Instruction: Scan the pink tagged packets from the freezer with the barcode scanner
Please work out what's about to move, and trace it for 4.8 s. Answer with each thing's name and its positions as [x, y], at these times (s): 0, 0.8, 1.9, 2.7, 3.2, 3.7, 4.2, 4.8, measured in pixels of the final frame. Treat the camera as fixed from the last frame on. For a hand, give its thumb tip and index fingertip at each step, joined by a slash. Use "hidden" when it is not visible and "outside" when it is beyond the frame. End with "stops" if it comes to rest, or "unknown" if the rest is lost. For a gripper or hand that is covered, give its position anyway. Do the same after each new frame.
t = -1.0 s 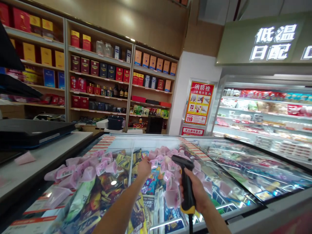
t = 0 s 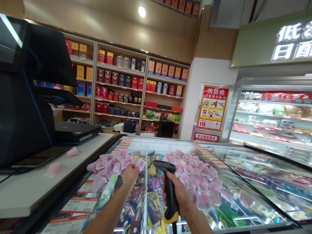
black and yellow barcode scanner: [170, 189] [196, 181] [168, 189] [188, 183] [205, 185] [190, 190] [172, 199] [175, 197]
pink tagged packet: hidden hidden hidden hidden [189, 197] [155, 174] [142, 171] [138, 168]
left hand: [139, 165]/[137, 163] [164, 166]/[171, 161] [139, 156]/[142, 156] [139, 162]/[141, 158] [188, 194]/[184, 182] [156, 181]/[157, 172] [139, 177]/[142, 169] [133, 166]/[139, 165]
right hand: [169, 171]/[164, 181] [195, 169]/[192, 176] [168, 173]/[162, 189] [185, 171]/[182, 180] [203, 173]/[199, 180] [188, 176]/[183, 184] [169, 181]/[162, 191] [172, 180]/[169, 196]

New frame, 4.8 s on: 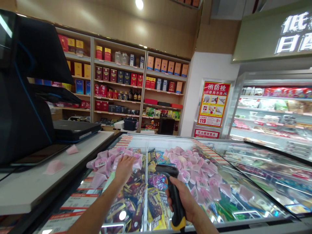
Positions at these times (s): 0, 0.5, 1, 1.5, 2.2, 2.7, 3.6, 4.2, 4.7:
black and yellow barcode scanner: [174, 193] [170, 186] [136, 174] [90, 184] [117, 196] [120, 197] [113, 189] [112, 202] [114, 203]
pink tagged packet: hidden hidden hidden hidden [158, 164] [153, 164] [136, 161] stops
pink tagged packet: hidden hidden hidden hidden hidden hidden hidden [166, 171] [155, 164]
left hand: [133, 163]/[139, 162] [138, 163]/[145, 163] [137, 172]/[143, 171] [104, 173]/[103, 179] [126, 188]/[122, 202] [128, 188]/[126, 200] [123, 184]/[121, 199] [122, 191]/[120, 205] [125, 196]/[119, 209]
right hand: [171, 177]/[168, 192] [168, 174]/[164, 186] [137, 169]/[137, 164] [177, 179]/[179, 172] [160, 170]/[157, 162] [157, 169]/[156, 161] [174, 162]/[175, 156] [170, 171]/[165, 167] [158, 160]/[154, 159]

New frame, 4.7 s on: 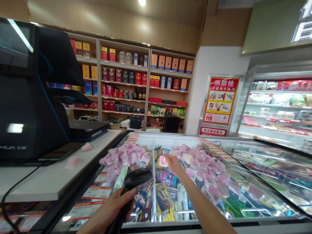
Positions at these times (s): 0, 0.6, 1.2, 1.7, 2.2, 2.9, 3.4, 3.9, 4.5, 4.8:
black and yellow barcode scanner: [129, 194] [110, 192] [124, 192] [132, 191] [140, 167] [143, 177] [139, 181] [133, 179] stops
pink tagged packet: [164, 161] [142, 163] [142, 161] hidden hidden hidden hidden hidden hidden hidden
pink tagged packet: hidden [166, 161] [160, 162] [166, 160] [165, 158] [155, 155] [155, 155] [155, 155] hidden hidden
pink tagged packet: hidden hidden hidden hidden hidden [189, 174] [172, 156] [163, 156] [153, 156] [153, 156]
left hand: [138, 188]/[133, 200] [122, 186]/[116, 202] [133, 184]/[129, 200] [140, 185]/[136, 197] [149, 159]/[145, 171] [153, 168]/[149, 181] [150, 173]/[145, 184] [144, 170]/[138, 183] [143, 170]/[137, 182] [144, 169]/[139, 180]
right hand: [166, 157]/[162, 156] [147, 159]/[144, 162] [165, 162]/[164, 162] [168, 156]/[168, 158] [168, 155]/[167, 156] [188, 173]/[186, 170] [174, 154]/[171, 152] unknown

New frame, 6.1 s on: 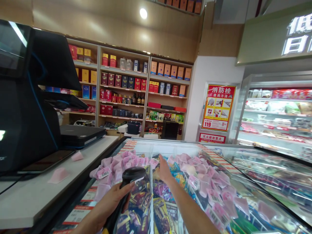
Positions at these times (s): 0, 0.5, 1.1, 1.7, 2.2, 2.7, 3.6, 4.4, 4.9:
black and yellow barcode scanner: [125, 191] [128, 192] [132, 194] [127, 191] [133, 192] [130, 198] [126, 197] [123, 206] [75, 214]
pink tagged packet: [171, 160] [168, 160] [163, 168] [150, 164] hidden hidden hidden hidden hidden
pink tagged packet: hidden hidden hidden [178, 159] [179, 158] [166, 163] [153, 162] hidden hidden
round pale pink packet: hidden hidden hidden hidden hidden hidden hidden [173, 165] [135, 165]
left hand: [136, 181]/[129, 198] [138, 181]/[133, 196] [145, 182]/[139, 196] [137, 180]/[132, 196] [144, 181]/[138, 196] [143, 186]/[139, 197] [138, 185]/[130, 205] [137, 192]/[129, 210] [91, 199]/[84, 221]
right hand: [161, 167]/[159, 155] [171, 165]/[169, 159] [166, 173]/[166, 161] [158, 169]/[157, 157] [182, 157]/[180, 152] [170, 161]/[169, 159] [159, 163]/[158, 160] [176, 161]/[173, 163] [136, 161]/[134, 163]

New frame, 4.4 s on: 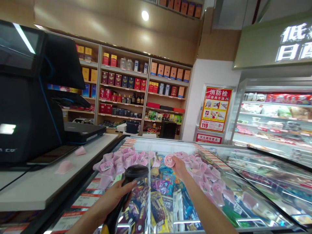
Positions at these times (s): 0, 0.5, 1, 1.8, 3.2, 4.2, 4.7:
black and yellow barcode scanner: [126, 190] [85, 196] [11, 216] [113, 198] [133, 185] [129, 191] [133, 191]
round pale pink packet: [169, 161] [135, 159] [80, 156] stops
pink tagged packet: hidden hidden hidden hidden hidden [180, 165] [173, 163]
left hand: [138, 179]/[131, 194] [98, 184]/[92, 203] [30, 208]/[22, 230] [125, 188]/[120, 205] [142, 177]/[137, 194] [140, 181]/[135, 198] [144, 182]/[138, 195]
right hand: [173, 157]/[170, 159] [136, 156]/[134, 158] [93, 157]/[92, 156] [176, 174]/[174, 166] [163, 174]/[161, 166] [180, 171]/[181, 164] [177, 159]/[174, 158]

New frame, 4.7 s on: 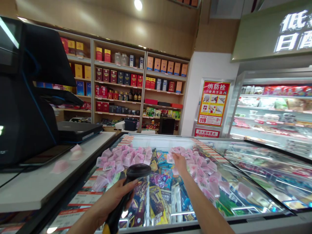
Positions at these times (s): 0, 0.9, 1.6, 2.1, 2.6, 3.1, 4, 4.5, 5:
black and yellow barcode scanner: [128, 188] [131, 186] [113, 183] [117, 185] [128, 183] [133, 183] [126, 179] [127, 178] [132, 182]
pink tagged packet: [170, 158] [163, 158] [150, 160] [148, 164] hidden hidden hidden hidden hidden
pink tagged packet: hidden hidden hidden hidden [172, 164] [170, 161] [159, 160] [150, 158] [150, 158]
left hand: [139, 178]/[133, 191] [142, 177]/[139, 190] [125, 174]/[119, 189] [129, 175]/[122, 194] [137, 177]/[131, 192] [143, 176]/[137, 188] [136, 169]/[133, 182] [135, 171]/[132, 186] [142, 173]/[137, 188]
right hand: [174, 154]/[172, 154] [167, 153]/[165, 155] [156, 155]/[155, 157] [155, 157]/[158, 151] [168, 163]/[168, 161] [173, 158]/[167, 161] [162, 157]/[162, 156] [171, 155]/[172, 150] [173, 157]/[172, 155]

